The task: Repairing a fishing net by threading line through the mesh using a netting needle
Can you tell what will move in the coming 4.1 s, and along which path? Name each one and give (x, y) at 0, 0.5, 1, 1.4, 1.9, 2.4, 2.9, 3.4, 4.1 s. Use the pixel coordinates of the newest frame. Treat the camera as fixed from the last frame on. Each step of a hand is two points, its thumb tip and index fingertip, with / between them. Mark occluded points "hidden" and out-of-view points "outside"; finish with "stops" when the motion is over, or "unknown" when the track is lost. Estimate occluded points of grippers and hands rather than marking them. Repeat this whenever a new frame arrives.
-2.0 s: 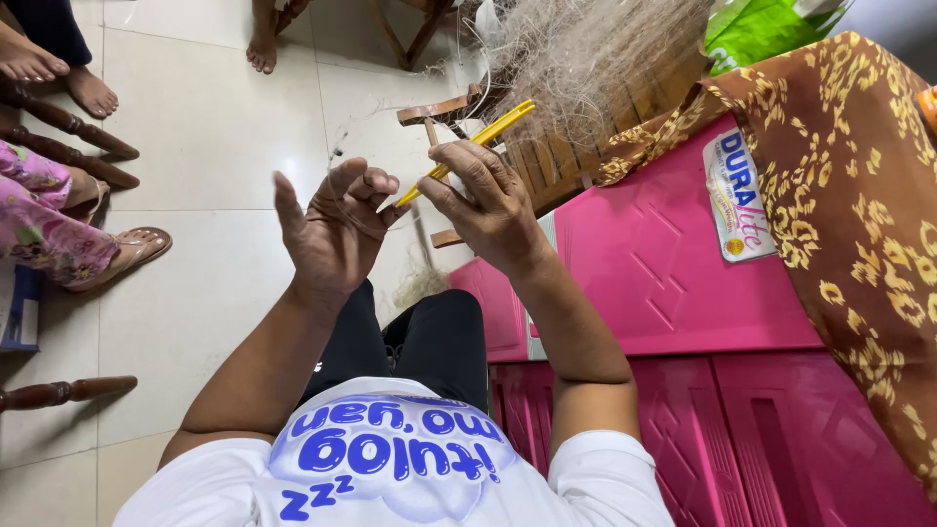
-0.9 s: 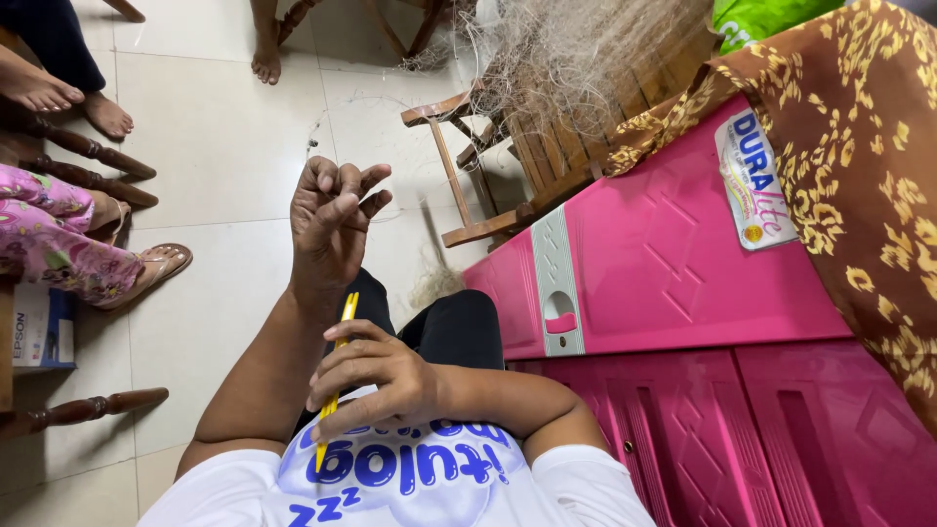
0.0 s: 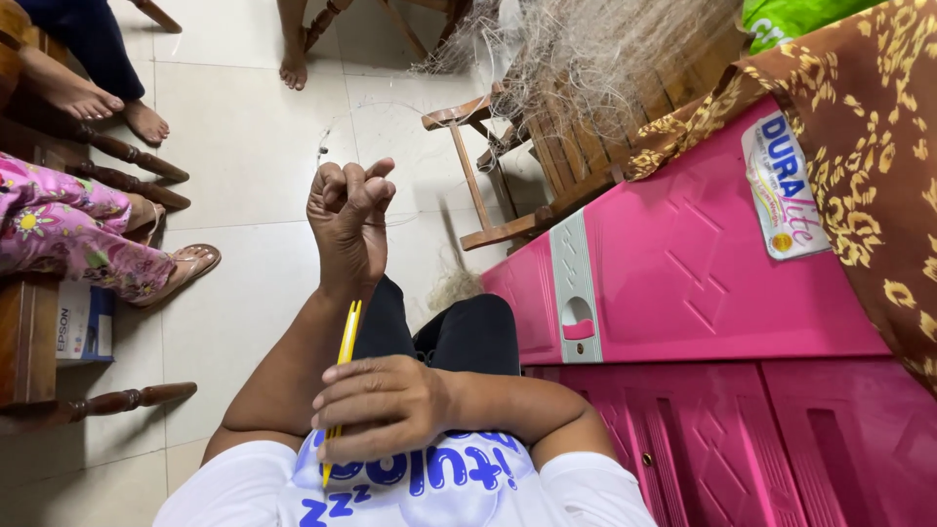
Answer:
yellow netting needle: (340, 392) (417, 400) (503, 155) (475, 165) (437, 352) (459, 251) (436, 279) (454, 294) (484, 239)
clear fishing net line with small weights: (322, 151) (322, 153) (322, 155) (338, 157) (339, 158) (352, 169) (347, 174) (355, 175) (360, 171)
left hand: (382, 187)/(338, 202) (392, 188)/(339, 203) (394, 183)/(344, 206) (404, 187)/(357, 212) (402, 187)/(351, 212) (415, 204)/(359, 224) (401, 218)/(353, 229) (336, 249)/(350, 238) (353, 248)/(356, 231)
right hand: (325, 456)/(321, 449) (394, 479)/(378, 475) (448, 152)/(434, 163) (418, 183)/(418, 187) (425, 418)/(421, 420) (448, 235)/(435, 215) (422, 260)/(411, 235) (435, 263)/(424, 229) (454, 193)/(452, 187)

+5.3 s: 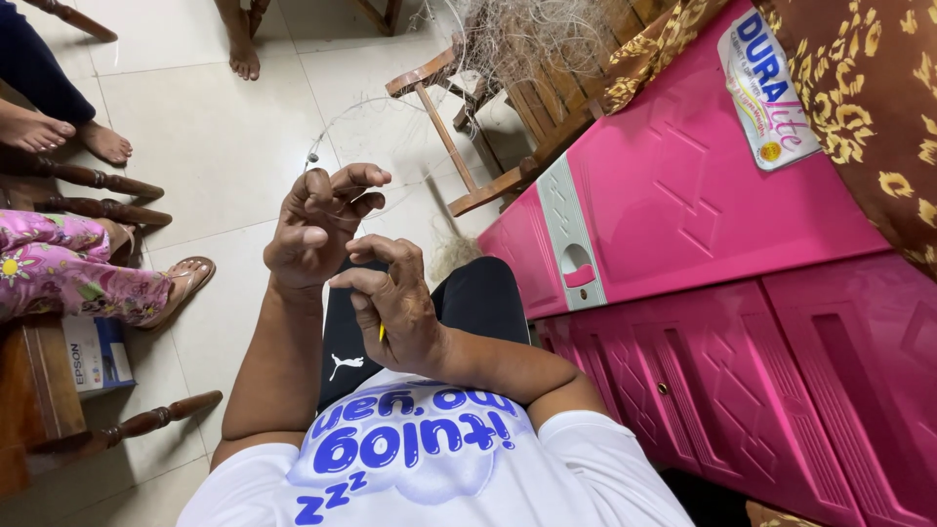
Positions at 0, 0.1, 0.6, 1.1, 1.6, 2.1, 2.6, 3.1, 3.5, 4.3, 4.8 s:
yellow netting needle: (382, 331) (395, 311) (434, 218) (435, 224) (423, 340) (433, 356) (419, 255) (399, 221) (400, 215) (391, 204) (400, 203)
clear fishing net line with small weights: (312, 158) (316, 155) (326, 154) (336, 158) (338, 161) (348, 165) (347, 178) (359, 184) stops
left hand: (319, 241)/(309, 215) (310, 235)/(306, 215) (304, 234)/(312, 213) (313, 233)/(319, 216) (340, 226)/(322, 219) (393, 206)/(334, 223) (340, 228)/(336, 236) (329, 234)/(343, 241) (330, 235)/(342, 241) (294, 204)/(336, 235) (322, 246)/(341, 246)
right hand: (360, 295)/(331, 280) (374, 278)/(352, 251) (397, 173)/(386, 163) (407, 181)/(399, 177) (404, 374)/(392, 361) (430, 425)/(409, 409) (435, 199)/(399, 208) (383, 209)/(391, 196) (382, 201)/(392, 192) (387, 205)/(402, 197) (394, 223)/(395, 219)

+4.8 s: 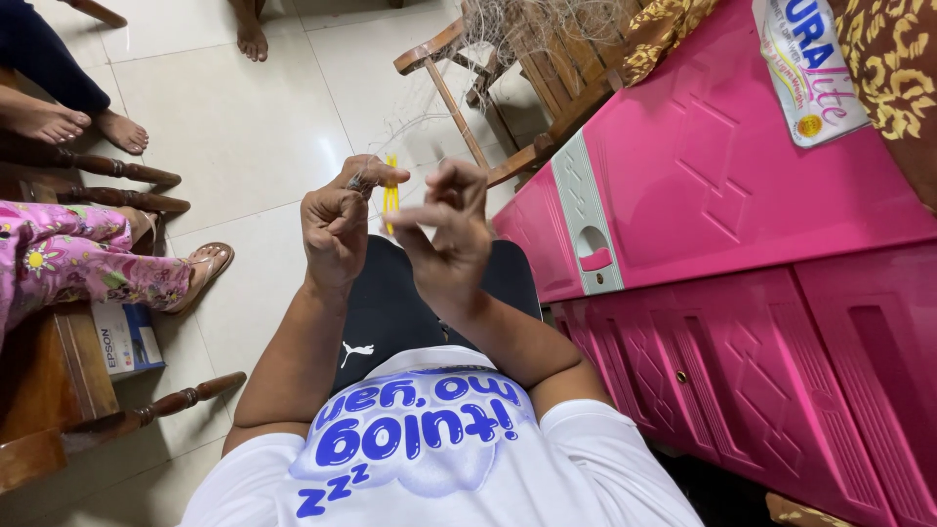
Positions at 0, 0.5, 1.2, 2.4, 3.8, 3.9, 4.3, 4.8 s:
yellow netting needle: (391, 196) (491, 307) (521, 224) (429, 286) (461, 132) (457, 133) (432, 139) (317, 293)
clear fishing net line with small weights: (353, 179) (324, 171) (316, 174) (261, 135) (260, 134) (263, 133) (270, 133) (286, 136)
left hand: (312, 244)/(337, 239) (346, 201)/(316, 230) (337, 191)/(318, 231) (363, 174)/(304, 194) (341, 145)/(309, 183) (343, 146)/(310, 183) (345, 147)/(314, 183) (353, 159)/(320, 189)
right hand: (386, 218)/(386, 215) (504, 368)/(523, 363) (506, 210)/(497, 208) (371, 295)/(351, 282) (424, 134)/(401, 135) (418, 132)/(400, 134) (397, 147)/(389, 148) (295, 348)/(283, 349)

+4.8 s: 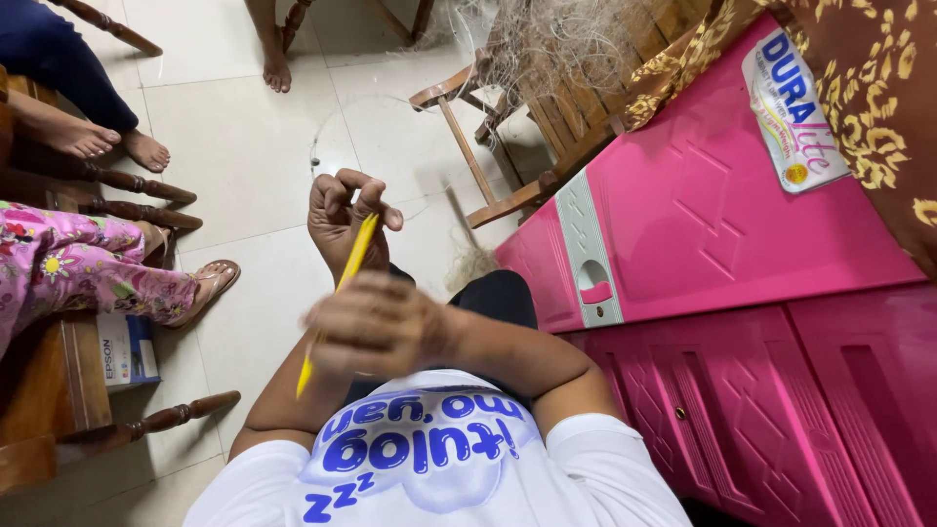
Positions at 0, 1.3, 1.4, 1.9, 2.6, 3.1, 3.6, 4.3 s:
yellow netting needle: (337, 305) (458, 221) (456, 228) (456, 240) (457, 239) (465, 234) (466, 221) (485, 206)
clear fishing net line with small weights: (315, 161) (337, 160) (338, 158) (340, 158) (345, 163) (347, 164) (342, 159) (342, 167)
left hand: (374, 185)/(341, 211) (402, 208)/(353, 212) (401, 204)/(352, 208) (402, 211)/(350, 207) (409, 235)/(355, 214) (386, 231)/(347, 214) (371, 237)/(342, 216) (377, 252)/(348, 219)
right hand: (313, 355)/(300, 356) (406, 217)/(408, 212) (407, 223)/(409, 219) (418, 230)/(416, 229) (418, 232)/(417, 234) (427, 226)/(425, 225) (470, 225)/(458, 200) (447, 199)/(444, 196)

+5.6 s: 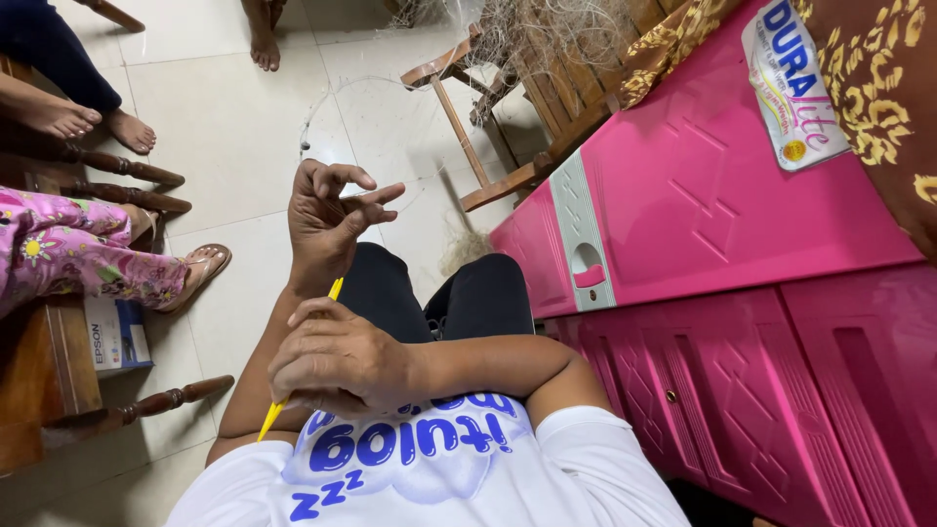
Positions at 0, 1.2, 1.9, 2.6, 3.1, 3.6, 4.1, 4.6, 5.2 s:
yellow netting needle: (300, 359) (445, 131) (449, 280) (548, 336) (523, 388) (505, 403) (499, 377) (504, 397) (503, 403)
clear fishing net line with small weights: (305, 146) (320, 144) (360, 177) (405, 232) (399, 226) (396, 231) (386, 232) (398, 235) (407, 240)
left hand: (374, 206)/(325, 196) (375, 174)/(350, 184) (421, 201)/(387, 223) (471, 266)/(423, 281) (458, 255)/(416, 276) (432, 262)/(406, 276) (371, 302)/(379, 272) (387, 311)/(386, 275) (427, 317)/(398, 284)
right hand: (281, 399)/(270, 394) (401, 155)/(404, 145) (445, 307)/(440, 307) (521, 325)/(525, 294) (488, 364)/(476, 354) (464, 384)/(452, 376) (449, 371)/(443, 383) (455, 388)/(446, 399) (453, 390)/(441, 397)

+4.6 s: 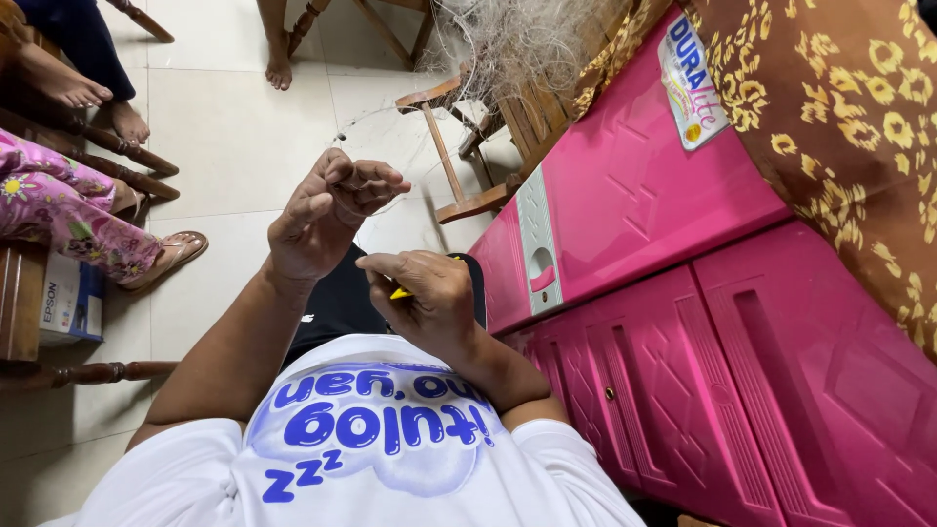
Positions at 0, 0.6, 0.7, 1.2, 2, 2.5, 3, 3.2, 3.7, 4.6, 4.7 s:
yellow netting needle: (414, 285) (412, 288) (412, 290) (381, 298) (393, 308) (429, 261) (440, 238) (438, 229) (331, 376) (409, 218) (411, 217)
clear fishing net line with small weights: (341, 138) (350, 149) (348, 151) (346, 152) (356, 160) (353, 154) (338, 150) (321, 141) (343, 151) (326, 152) (325, 151)
left hand: (321, 199)/(329, 181) (360, 222)/(339, 194) (372, 229)/(341, 196) (389, 239)/(346, 201) (396, 239)/(350, 214) (362, 222)/(343, 205) (336, 202)/(331, 199) (298, 196)/(314, 194) (393, 216)/(346, 203) (329, 228)/(321, 200) (323, 223)/(323, 201)
right hand: (371, 272)/(358, 273) (368, 270)/(353, 264) (371, 272)/(357, 264) (345, 292)/(334, 255) (355, 303)/(340, 262) (431, 251)/(389, 236) (446, 238)/(429, 243) (430, 225)/(426, 221) (307, 418)/(290, 408) (402, 214)/(400, 201) (400, 213)/(400, 202)

